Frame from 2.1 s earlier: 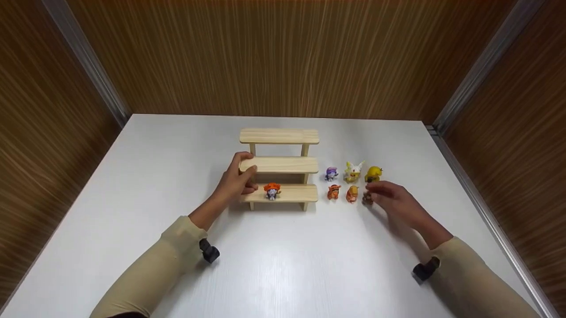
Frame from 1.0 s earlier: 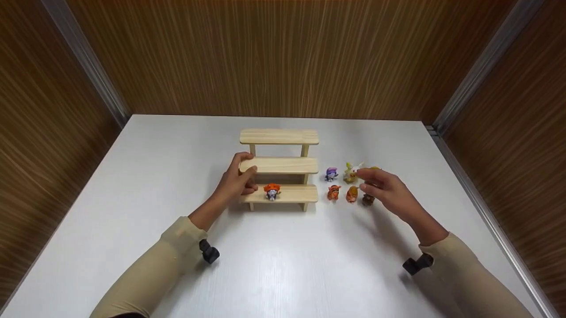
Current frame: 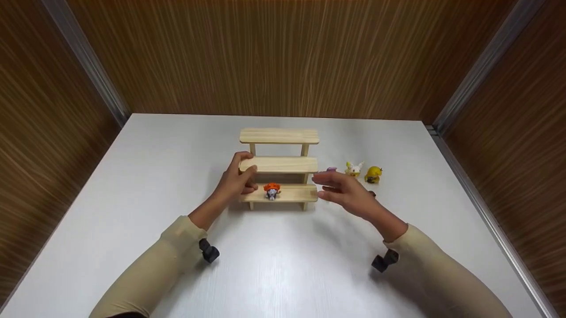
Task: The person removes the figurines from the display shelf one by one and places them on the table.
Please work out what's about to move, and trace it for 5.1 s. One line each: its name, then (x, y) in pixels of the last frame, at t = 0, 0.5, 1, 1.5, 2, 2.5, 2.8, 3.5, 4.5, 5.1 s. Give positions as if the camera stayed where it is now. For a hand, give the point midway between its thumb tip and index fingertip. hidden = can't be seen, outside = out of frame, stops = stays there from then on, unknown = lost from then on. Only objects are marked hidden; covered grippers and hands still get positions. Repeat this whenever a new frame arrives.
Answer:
orange-haired figurine with gray body: (272, 191) (272, 191) (272, 191) (272, 191) (271, 190) (271, 190) (271, 190) (273, 190) (285, 190) (294, 190)
right hand: (320, 184) (303, 187) (292, 188) (280, 188) (271, 187) (271, 187) (271, 187) (273, 186) (285, 187) (295, 187)

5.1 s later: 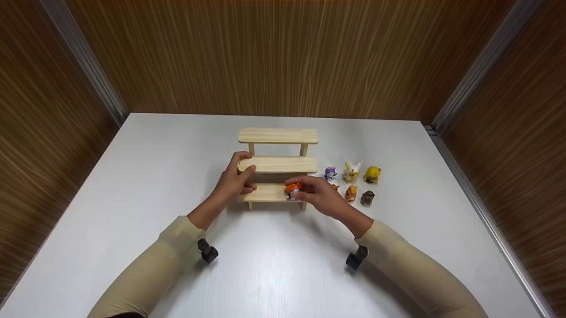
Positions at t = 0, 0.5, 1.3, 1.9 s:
orange-haired figurine with gray body: (293, 190) (300, 191) (311, 193) (322, 195)
right hand: (294, 187) (300, 188) (310, 190) (322, 193)

